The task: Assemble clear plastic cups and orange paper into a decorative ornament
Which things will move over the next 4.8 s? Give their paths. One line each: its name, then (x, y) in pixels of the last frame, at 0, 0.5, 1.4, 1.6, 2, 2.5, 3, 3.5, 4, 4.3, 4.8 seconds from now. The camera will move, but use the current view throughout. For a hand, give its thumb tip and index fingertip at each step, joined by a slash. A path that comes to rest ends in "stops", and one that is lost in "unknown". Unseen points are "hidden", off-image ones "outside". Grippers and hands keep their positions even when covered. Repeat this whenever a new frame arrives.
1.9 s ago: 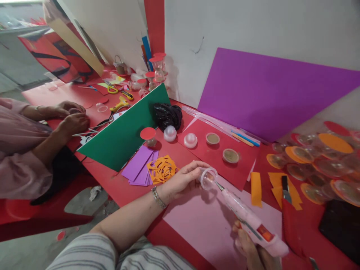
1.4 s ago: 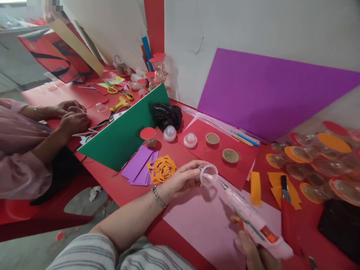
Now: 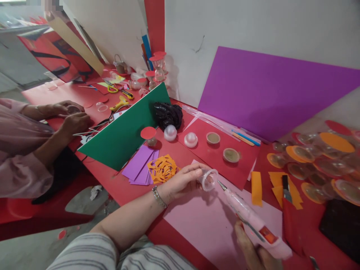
pink hot glue gun: (254, 222) (253, 222) (252, 222) (250, 223) (252, 223) (250, 223) (252, 222) (245, 221) (249, 222) stops
right hand: (239, 234)/(228, 226) (239, 237)/(231, 227) (237, 237)/(229, 228) (238, 236)/(229, 222) (236, 235)/(229, 221) (238, 238)/(231, 225) (237, 235)/(231, 218) (236, 234)/(230, 213) (237, 237)/(227, 223) (238, 236)/(231, 223) (237, 234)/(229, 220)

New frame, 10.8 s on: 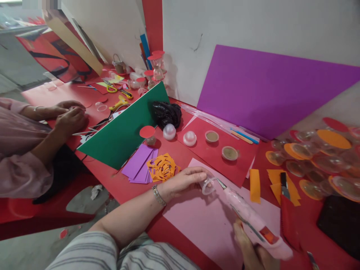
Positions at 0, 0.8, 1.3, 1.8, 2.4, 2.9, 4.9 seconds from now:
clear plastic cup: (208, 184) (208, 185) (206, 181) (203, 178) (203, 172) (204, 173) (206, 171)
pink hot glue gun: (254, 221) (256, 220) (253, 218) (252, 220) (245, 218) (246, 220) hidden
left hand: (207, 175)/(211, 180) (206, 174)/(211, 181) (203, 169)/(210, 176) (201, 166)/(209, 176) (198, 162)/(206, 169) (200, 164)/(208, 170) (202, 165)/(207, 165)
right hand: (242, 233)/(234, 226) (239, 232)/(234, 226) (240, 234)/(233, 224) (241, 234)/(234, 228) (235, 234)/(228, 228) (234, 234)/(225, 225) unknown

